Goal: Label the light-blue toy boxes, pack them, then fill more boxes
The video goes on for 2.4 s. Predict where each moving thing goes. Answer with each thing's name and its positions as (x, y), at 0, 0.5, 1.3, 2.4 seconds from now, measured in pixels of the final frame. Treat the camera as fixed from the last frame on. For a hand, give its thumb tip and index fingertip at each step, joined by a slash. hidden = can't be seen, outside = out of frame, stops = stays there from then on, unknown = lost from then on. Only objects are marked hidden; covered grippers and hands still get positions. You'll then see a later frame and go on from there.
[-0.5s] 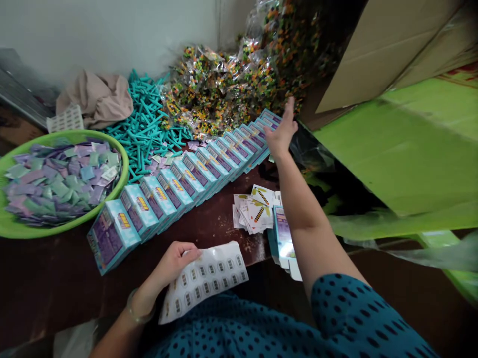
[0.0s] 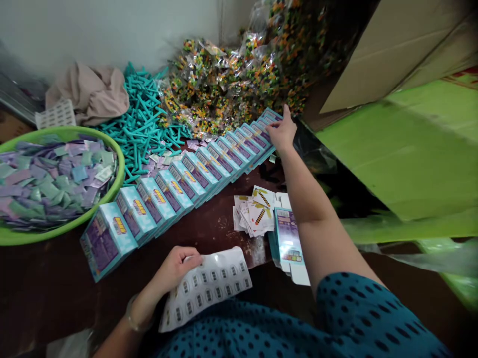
white sticker label sheet: (208, 286) (210, 280) (229, 250) (235, 272)
left hand: (206, 257)/(192, 270) (211, 251)/(197, 264) (209, 240)/(202, 246) (215, 249)/(207, 252)

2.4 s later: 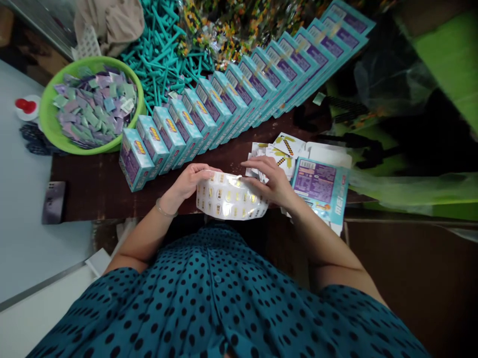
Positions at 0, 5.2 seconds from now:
white sticker label sheet: (232, 197) (96, 89)
row of light-blue toy boxes: (235, 97) (206, 111)
right hand: (243, 179)/(238, 174) (253, 83)/(249, 73)

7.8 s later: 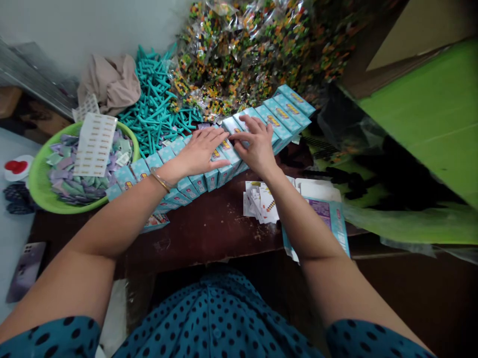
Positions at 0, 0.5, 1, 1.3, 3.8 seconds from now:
row of light-blue toy boxes: (213, 162) (215, 161) (214, 161) (214, 161) (207, 172)
pair of light-blue toy boxes: (292, 107) (292, 107) (292, 107) (292, 107) (282, 131)
left hand: (227, 163)/(231, 136) (231, 158)/(228, 140) (230, 157)/(226, 136) (228, 159)/(225, 137) (154, 227)/(149, 223)
right hand: (236, 141)/(229, 138) (234, 142)/(227, 138) (235, 140)/(229, 138) (232, 146)/(226, 139) (295, 121)/(289, 131)

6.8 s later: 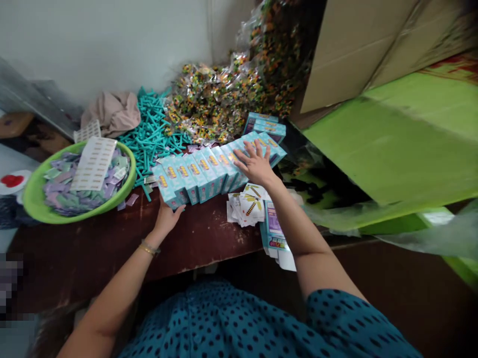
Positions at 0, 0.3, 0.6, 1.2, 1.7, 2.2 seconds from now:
left hand: (184, 205)/(179, 196) (182, 205)/(180, 202) (182, 205)/(178, 206) stops
right hand: (234, 162)/(233, 151) (267, 146)/(264, 139) (269, 138)/(275, 138) (264, 124)/(273, 113) (263, 114)/(266, 116) (267, 116)/(267, 116)

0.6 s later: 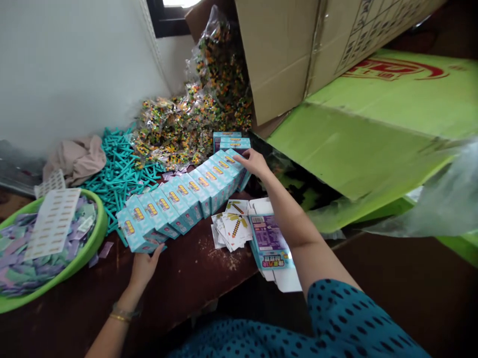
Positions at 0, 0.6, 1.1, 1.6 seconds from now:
right hand: (236, 156)/(243, 154) (229, 143)/(236, 130) (227, 134)/(231, 135) (230, 134)/(232, 134)

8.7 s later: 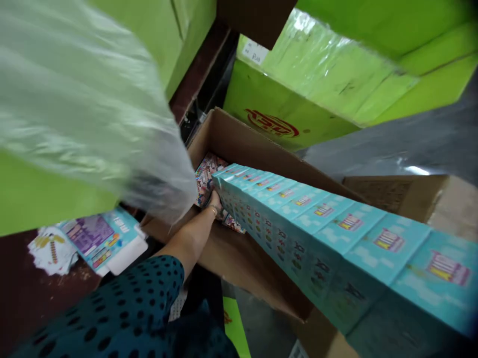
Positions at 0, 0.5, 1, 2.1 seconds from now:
row of light-blue toy boxes: (302, 227) (268, 189) (228, 146) (241, 156)

